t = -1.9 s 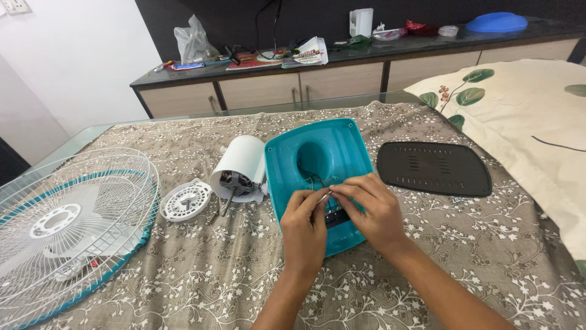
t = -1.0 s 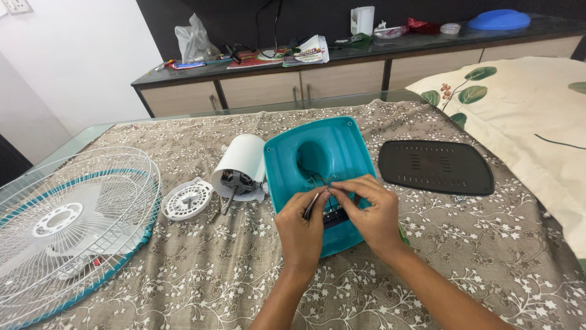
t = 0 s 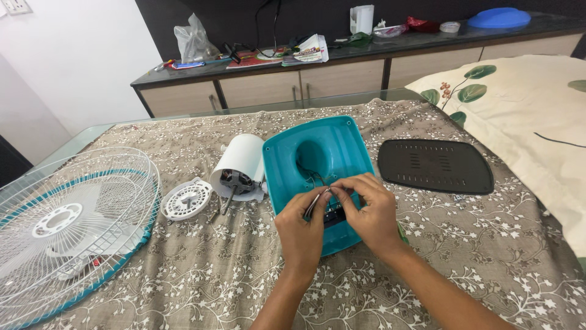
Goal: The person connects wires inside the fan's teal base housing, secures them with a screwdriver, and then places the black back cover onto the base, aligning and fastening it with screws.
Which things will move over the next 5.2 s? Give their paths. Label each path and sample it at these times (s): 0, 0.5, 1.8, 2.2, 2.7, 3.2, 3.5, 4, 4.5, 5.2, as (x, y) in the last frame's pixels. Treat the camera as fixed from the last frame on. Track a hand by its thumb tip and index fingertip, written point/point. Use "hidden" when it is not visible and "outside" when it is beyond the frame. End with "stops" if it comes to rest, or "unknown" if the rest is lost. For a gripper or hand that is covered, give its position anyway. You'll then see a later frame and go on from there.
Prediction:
left hand: (327, 193)/(325, 187) (329, 196)/(326, 190) (325, 198)/(324, 189) (327, 201)/(327, 191) (328, 213)/(335, 197) (326, 205)/(328, 194) (324, 205)/(328, 193) (324, 204)/(327, 192) (328, 216)/(335, 197) (325, 201)/(327, 192)
right hand: (334, 189)/(336, 185) (334, 189)/(338, 185) (338, 199)/(338, 189) (340, 202)/(338, 189) (343, 195)/(343, 198) (344, 200)/(346, 194) (343, 198)/(338, 188) (344, 202)/(334, 190) (347, 198)/(346, 199) (348, 198)/(337, 186)

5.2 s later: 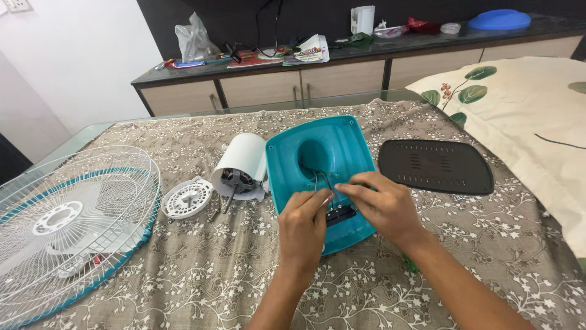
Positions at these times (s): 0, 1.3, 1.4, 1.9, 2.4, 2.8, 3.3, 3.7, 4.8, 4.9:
right hand: (350, 198)/(339, 185) (342, 195)/(342, 187) (342, 194)/(340, 187) (345, 201)/(335, 190) (339, 198)/(337, 191) (339, 195)/(341, 193) (346, 201)/(340, 192) (343, 202)/(338, 195) (339, 193)/(338, 184) (337, 194)/(338, 187)

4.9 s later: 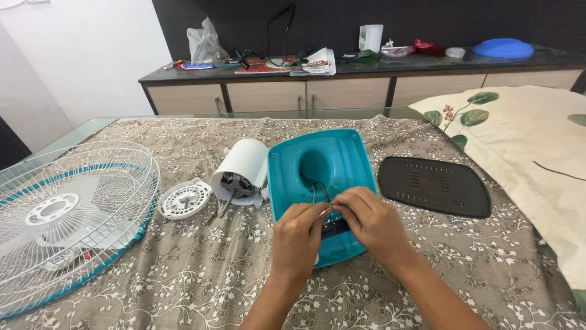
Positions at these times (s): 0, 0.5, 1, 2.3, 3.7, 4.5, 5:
bunch of thin fan wires: (328, 201) (328, 204) (318, 192) (315, 188) (304, 189) (315, 181) (321, 179)
left hand: (325, 213)/(326, 206) (326, 230)/(332, 211) (317, 201)/(316, 194) (313, 212)/(310, 191) (302, 200)/(299, 188) (314, 189)/(314, 176) (318, 183)/(319, 176)
right hand: (337, 208)/(338, 201) (339, 213)/(340, 210) (351, 205)/(357, 194) (354, 206)/(358, 195) (311, 195)/(306, 187) (322, 184)/(324, 177) (327, 184)/(330, 177)

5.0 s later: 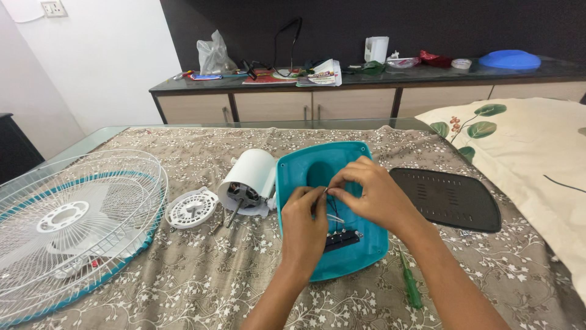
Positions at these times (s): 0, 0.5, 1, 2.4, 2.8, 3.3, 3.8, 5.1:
left hand: (324, 194)/(325, 187) (323, 197)/(322, 191) (324, 200)/(322, 195) (322, 206)/(322, 196) stops
right hand: (332, 195)/(335, 189) (329, 196)/(327, 187) (328, 194)/(331, 187) (332, 200)/(335, 196) (334, 198)/(334, 205) (329, 206)/(323, 195) (330, 200)/(333, 198) (337, 200)/(329, 194)

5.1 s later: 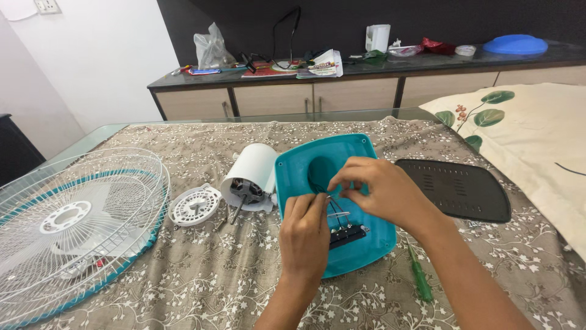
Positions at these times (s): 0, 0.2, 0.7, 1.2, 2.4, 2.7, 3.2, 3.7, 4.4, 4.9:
bunch of thin fan wires: (328, 196) (327, 197) (330, 197) (328, 196) (329, 198) (329, 197) (319, 191) (328, 184) (323, 182) (315, 180)
white cylindrical capacitor: hidden hidden hidden hidden hidden hidden hidden (321, 218) (313, 219) (307, 216)
left hand: (325, 203)/(324, 196) (325, 202)/(322, 193) (326, 205)/(326, 195) (325, 203)/(324, 194) (325, 205)/(325, 195) (327, 203)/(326, 195) (320, 198)/(310, 180) (306, 200)/(306, 183) (317, 216)/(303, 207) (311, 210)/(296, 202)
right hand: (342, 196)/(332, 190) (336, 200)/(332, 194) (335, 203)/(336, 195) (335, 199)/(334, 194) (335, 199)/(336, 193) (350, 189)/(347, 178) (325, 222)/(326, 210) (331, 203)/(335, 195) (321, 193)/(323, 183) (349, 178)/(352, 173)

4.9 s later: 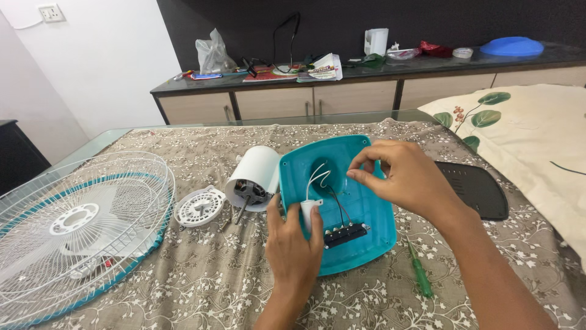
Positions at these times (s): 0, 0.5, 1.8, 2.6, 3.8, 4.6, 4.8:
small metal screw: hidden hidden (477, 232) (392, 212) (319, 203) stops
left hand: (315, 209)/(300, 201) (316, 209)/(301, 210) (315, 210)/(299, 213) stops
right hand: (351, 177)/(353, 172) (377, 208)/(384, 200) (485, 240)/(481, 230) (400, 221)/(393, 212) (324, 205)/(323, 201) stops

